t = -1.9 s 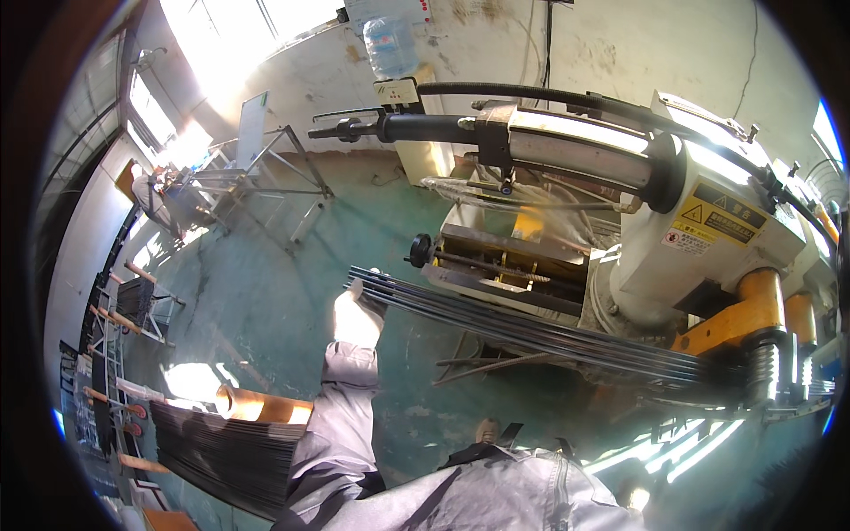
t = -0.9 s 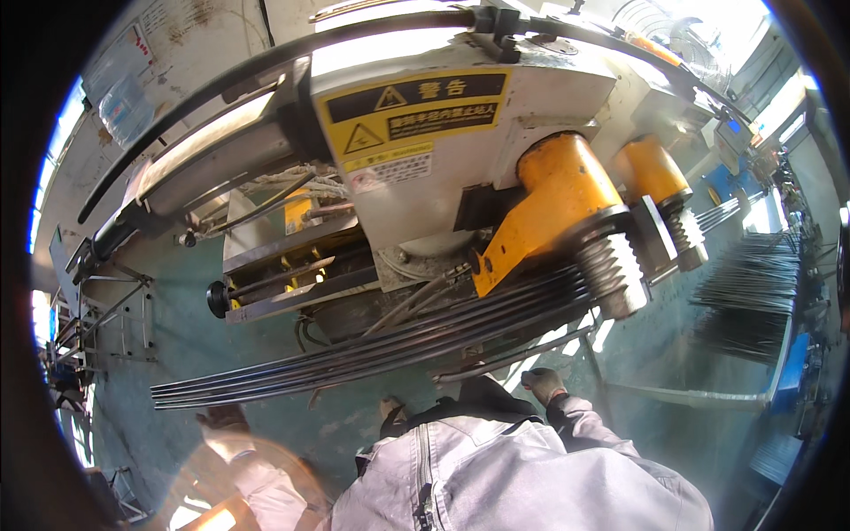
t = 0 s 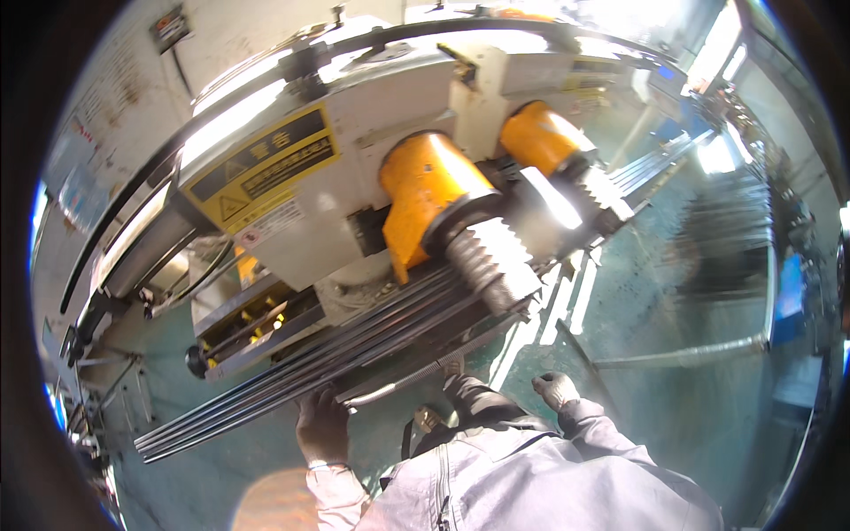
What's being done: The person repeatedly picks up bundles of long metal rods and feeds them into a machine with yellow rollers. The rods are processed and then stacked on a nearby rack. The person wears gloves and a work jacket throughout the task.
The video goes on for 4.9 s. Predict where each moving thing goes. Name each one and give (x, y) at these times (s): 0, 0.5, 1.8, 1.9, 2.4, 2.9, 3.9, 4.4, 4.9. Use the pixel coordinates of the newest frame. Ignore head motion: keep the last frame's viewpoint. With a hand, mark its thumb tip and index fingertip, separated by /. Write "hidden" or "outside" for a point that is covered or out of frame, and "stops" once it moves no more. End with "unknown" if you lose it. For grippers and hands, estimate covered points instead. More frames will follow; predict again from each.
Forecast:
bundle of long metal rods: (432, 300) (519, 256) (547, 248) (545, 250) (542, 246) (522, 270) stops
left hand: (330, 407)/(334, 391) (250, 433)/(261, 421) outside outside outside outside (336, 41)/outside (365, 5)/outside (365, 10)/outside
right hand: (535, 379)/(537, 381) (572, 265)/(564, 250) (539, 205)/(533, 191) (539, 204)/(534, 190) (529, 204)/(523, 192) (523, 214)/(519, 199) (525, 226)/(515, 223) (512, 242)/(504, 227) (516, 237)/(508, 225)

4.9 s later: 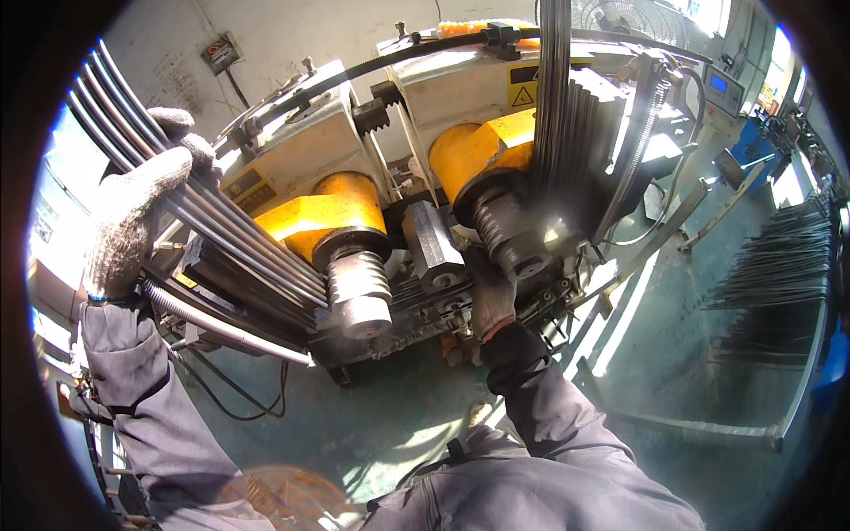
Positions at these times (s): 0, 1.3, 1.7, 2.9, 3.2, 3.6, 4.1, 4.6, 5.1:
bundle of long metal rods: (428, 299) (788, 394) hidden hidden hidden hidden hidden hidden hidden
left hand: (179, 160)/(188, 121) (566, 483)/(571, 475) (615, 485)/(613, 475) outside outside outside outside outside outside
right hand: (472, 263)/(467, 250) (795, 408)/(795, 405) (643, 452)/(646, 441) outside outside outside/(308, 530) outside outside outside/(451, 530)

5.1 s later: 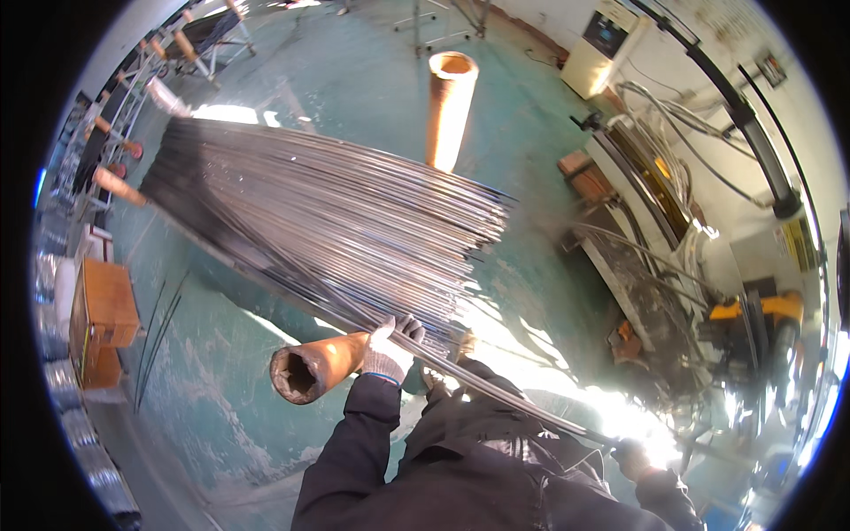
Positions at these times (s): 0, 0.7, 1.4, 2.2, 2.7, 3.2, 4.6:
bundle of long metal rods: (339, 303) (629, 372) (770, 357) (781, 363) (780, 367) (770, 333) (788, 251)
left hand: (390, 318)/(403, 319) (622, 280)/(626, 276) (730, 194)/(728, 200) (716, 200)/(715, 204) (726, 233)/(723, 234) (734, 244)/(732, 250) (630, 79)/(626, 83)
right hand: (608, 451)/(613, 448) (691, 455)/(694, 454) (750, 403)/(750, 398) (755, 371)/(751, 369) (760, 376)/(754, 370) (757, 380)/(755, 381) (664, 392)/(657, 394)

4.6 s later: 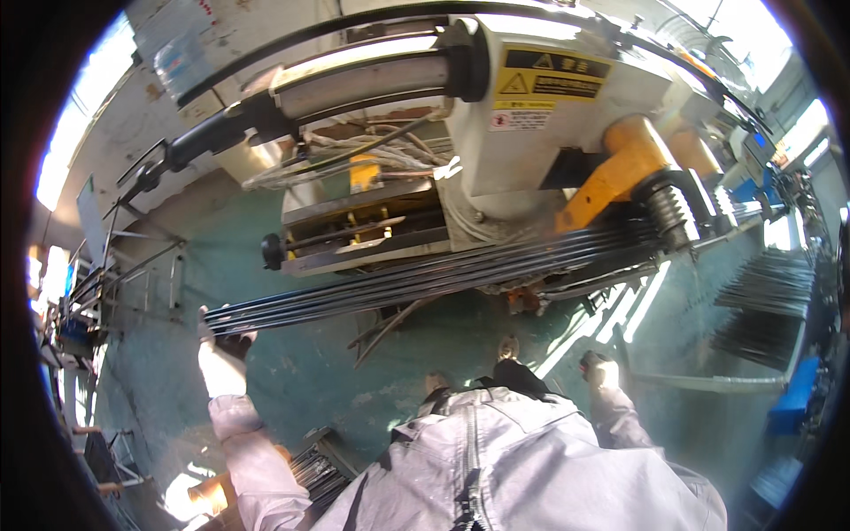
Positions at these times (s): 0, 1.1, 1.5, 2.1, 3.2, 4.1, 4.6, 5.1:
bundle of long metal rods: (518, 262) (638, 229) (638, 229) (678, 228) (709, 234) stops
left hand: (198, 323)/(206, 305) (452, 319)/(449, 311) (490, 305)/(479, 288) (405, 271)/(416, 251) (737, 98)/(718, 87) (747, 49)/(737, 29) (752, 58)/(740, 38) (739, 80)/(721, 56)
right hand: (587, 356)/(584, 361) (609, 326)/(608, 332) (636, 316)/(631, 320) (689, 224)/(677, 218) (680, 203)/(673, 195) (661, 204)/(660, 192) (666, 208)/(664, 194) (668, 208)/(659, 201)

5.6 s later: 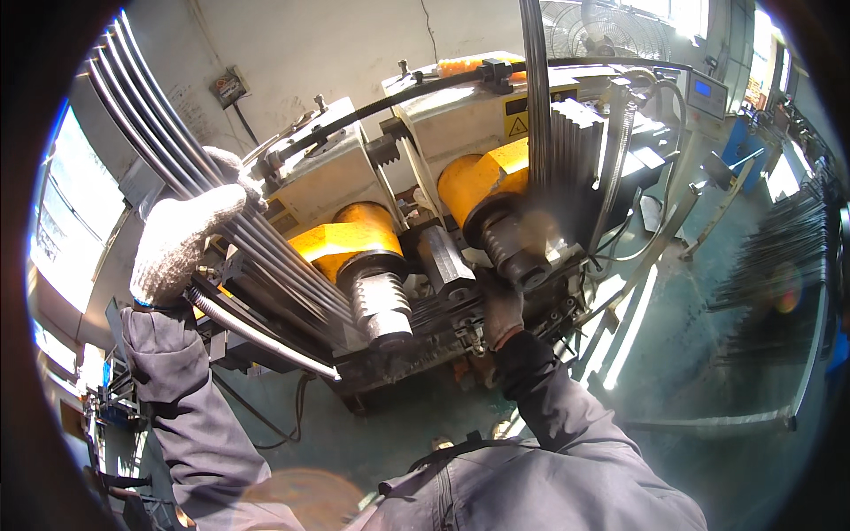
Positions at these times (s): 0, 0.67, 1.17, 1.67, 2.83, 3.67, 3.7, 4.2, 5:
bundle of long metal rods: (441, 312) (444, 316) (472, 354) (766, 452) hidden hidden hidden hidden hidden
left hand: (233, 198)/(235, 178) (228, 200)/(230, 171) (173, 289)/(159, 234) (474, 493)/(487, 486) outside outside outside outside outside
right hand: (478, 275)/(474, 272) (473, 279)/(474, 271) (497, 317)/(492, 307) (762, 443)/(762, 441) (586, 483)/(590, 472) outside/(271, 521) outside/(264, 517) (280, 527)/(274, 518) outside/(268, 526)

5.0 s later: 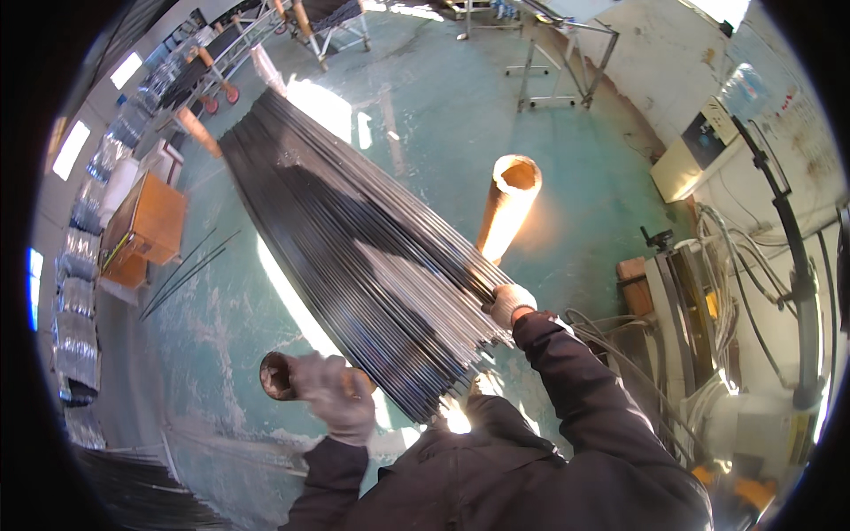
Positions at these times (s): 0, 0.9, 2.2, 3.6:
bundle of long metal rods: (398, 219) (439, 359) (670, 471) (659, 460)
left hand: (355, 372)/(350, 368) (486, 403)/(492, 404) (731, 412)/(729, 415) (736, 425)/(730, 429)
right hand: (484, 308)/(495, 302) outside outside outside

